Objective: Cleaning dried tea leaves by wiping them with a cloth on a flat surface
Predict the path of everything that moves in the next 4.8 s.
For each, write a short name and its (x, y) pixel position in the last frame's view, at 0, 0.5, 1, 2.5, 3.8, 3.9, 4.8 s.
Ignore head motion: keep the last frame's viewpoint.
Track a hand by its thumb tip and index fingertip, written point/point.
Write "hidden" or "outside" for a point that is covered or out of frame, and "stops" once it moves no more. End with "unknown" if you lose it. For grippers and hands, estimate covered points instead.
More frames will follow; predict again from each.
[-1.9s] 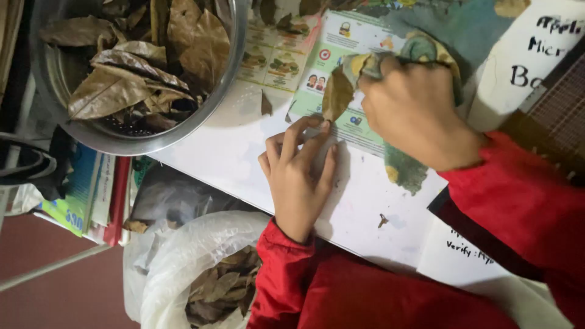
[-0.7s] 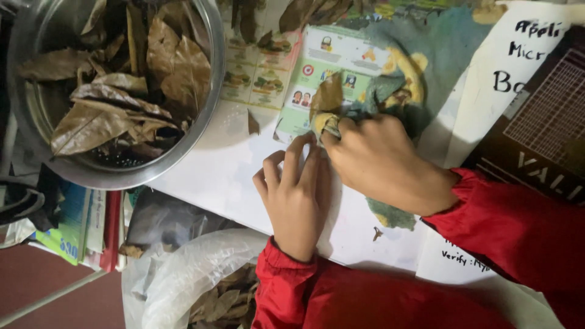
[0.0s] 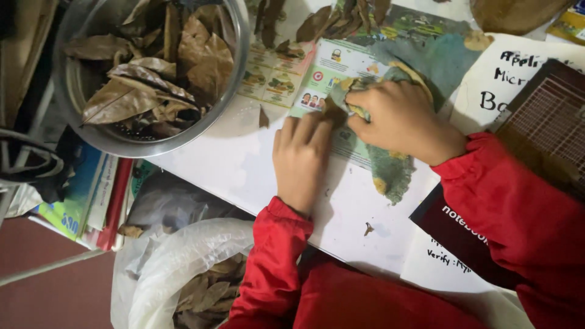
green and yellow cloth: (386, 128) (388, 130) (392, 132) (376, 126) (380, 121) (383, 120) (384, 109)
small olive-brown dried leaf: (333, 110) (156, 81) hidden hidden hidden hidden hidden
left hand: (329, 126)/(329, 126) (160, 92)/(166, 72) (184, 7)/(184, 11) (317, 111)/(319, 105) (320, 125)/(317, 101) (327, 129)/(315, 106) (329, 133)/(308, 97)
right hand: (357, 118)/(352, 108) (357, 113)/(369, 122) (362, 117)/(371, 116) (335, 105)/(359, 104) (359, 121)/(375, 130) (355, 125)/(356, 125) (355, 112)/(356, 121)

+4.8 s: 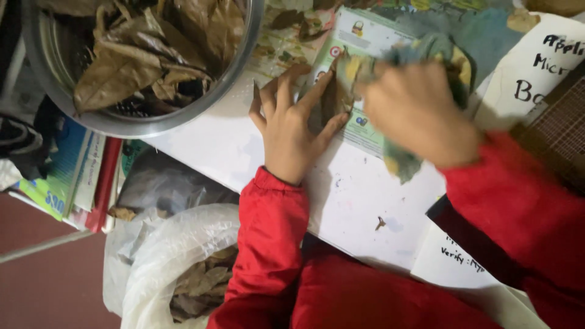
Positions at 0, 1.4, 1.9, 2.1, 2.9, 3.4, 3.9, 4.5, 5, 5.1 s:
green and yellow cloth: (411, 91) (416, 104) (410, 109) (409, 98) (411, 104) (406, 105) (396, 113) stops
left hand: (347, 115)/(327, 73) (356, 156)/(343, 78) (355, 161)/(340, 77) (355, 161)/(339, 79) (337, 129)/(342, 78) (326, 149)/(344, 79) (327, 155)/(343, 78) stops
right hand: (378, 93)/(377, 103) (384, 136)/(393, 147) (390, 143)/(391, 157) (388, 116)/(401, 136) (381, 154)/(386, 165) (376, 145)/(400, 160) (365, 132)/(385, 140) (366, 128)/(379, 140) (362, 126)/(362, 129) (367, 129)/(373, 136)

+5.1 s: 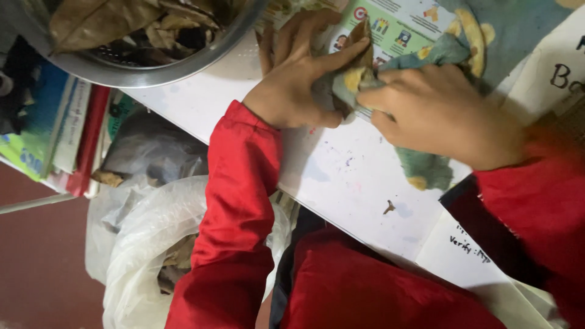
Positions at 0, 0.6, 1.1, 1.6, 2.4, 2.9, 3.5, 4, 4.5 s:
green and yellow cloth: (422, 82) (435, 75) (421, 88) (420, 87) (439, 65) (445, 78) (431, 78) (433, 69) (424, 56)
long pointed brown dried leaf: (354, 58) (355, 58) (352, 61) (354, 37) (362, 53) (350, 55) (353, 42) (342, 53) (337, 70)
left hand: (337, 128)/(369, 42) (359, 137)/(364, 41) (360, 124)/(364, 39) (361, 117)/(359, 101) (335, 80)/(333, 78) (327, 68)/(320, 42) (346, 106)/(337, 76) (341, 109)/(334, 81) (338, 110)/(333, 86)
right hand: (387, 104)/(392, 112) (390, 115)/(414, 116) (378, 97)/(405, 95) (373, 93)/(390, 97) (417, 30)/(456, 27) (410, 60)/(422, 76) (393, 81)/(419, 92) (400, 47)/(412, 78) (370, 72)/(370, 72)

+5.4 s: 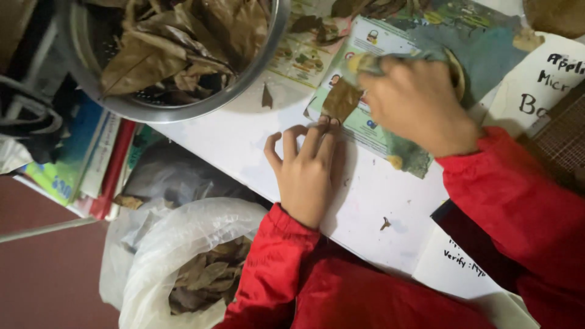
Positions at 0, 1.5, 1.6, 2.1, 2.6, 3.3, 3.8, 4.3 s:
green and yellow cloth: (411, 101) (418, 98) (418, 96) (423, 101) (427, 98) (423, 97) (420, 101) (421, 105)
long pointed brown dried leaf: (342, 99) (355, 134) (356, 135) (357, 124) (349, 145) (165, 30) (181, 30) (181, 30)
left hand: (333, 138)/(329, 140) (372, 135)/(312, 73) (369, 138)/(309, 70) (370, 133)/(330, 98) (353, 129)/(351, 124) (124, 41)/(86, 63) (246, 278)/(213, 241) (233, 268)/(200, 248)
right hand: (377, 79)/(368, 82) (395, 121)/(379, 133) (397, 115)/(374, 120) (397, 99)/(394, 116) (403, 82)/(384, 74) (409, 76)/(408, 83) (409, 73)/(409, 90) (407, 74)/(408, 90)

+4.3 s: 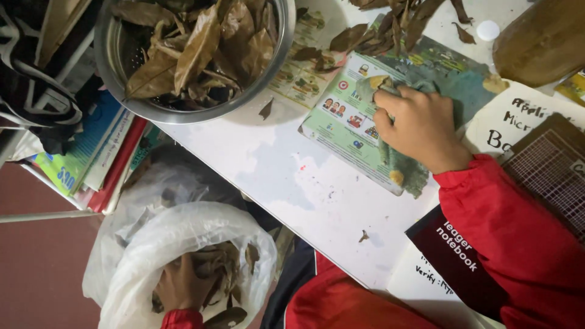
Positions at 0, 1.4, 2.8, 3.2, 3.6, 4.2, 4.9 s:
green and yellow cloth: (400, 133) (403, 131) (450, 86) (452, 88) (446, 92) (425, 124) (411, 116)
handful of dried leaves: (205, 269) (190, 286) (371, 20) (363, 44) stops
small narrow brown dried leaf: hidden hidden hidden hidden (318, 53) (360, 131) (345, 127)
left hand: (219, 274)/(188, 251) (187, 291)/(163, 287) (379, 27)/outside (370, 56)/outside (331, 50)/(335, 46) (354, 134)/(353, 129) (343, 161)/(338, 143)
right hand: (390, 105)/(390, 119) (390, 107)/(389, 118) (455, 57)/(470, 71) (455, 60)/(470, 74) (449, 62)/(468, 76) (406, 127)/(419, 137) (380, 121)/(385, 141)

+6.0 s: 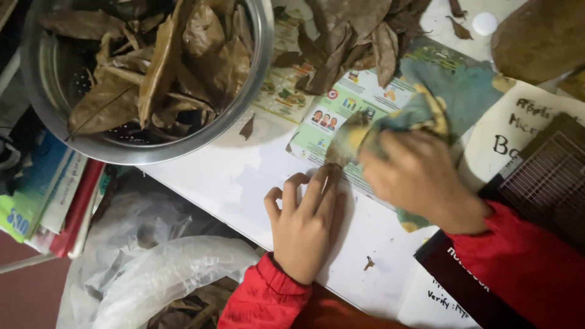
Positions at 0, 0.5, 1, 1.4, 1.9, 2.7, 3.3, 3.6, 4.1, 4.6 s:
green and yellow cloth: (407, 133) (404, 136) (415, 140) (410, 153) (405, 139) (397, 123) (409, 126) (415, 121) (420, 117) (415, 111)
small narrow brown dried leaf: (345, 146) (343, 145) (349, 161) (351, 146) (345, 135) (345, 130) (343, 138) (344, 148) (351, 150) (348, 146)
left hand: (336, 190)/(332, 174) (340, 190)/(332, 167) (343, 191)/(334, 162) (352, 174)/(347, 138) (345, 177)/(337, 175) (335, 177)/(337, 171) (339, 177)/(335, 179) (338, 179)/(332, 186) (344, 179)/(341, 181) (338, 176)/(334, 187)
right hand: (371, 156)/(370, 160) (388, 129)/(390, 143) (387, 140)/(396, 155) (387, 170)/(406, 177) (370, 169)/(363, 164) (377, 151)/(385, 167) (388, 140)/(396, 159) (393, 134)/(401, 139) (403, 118)/(411, 140) (383, 124)/(392, 132)

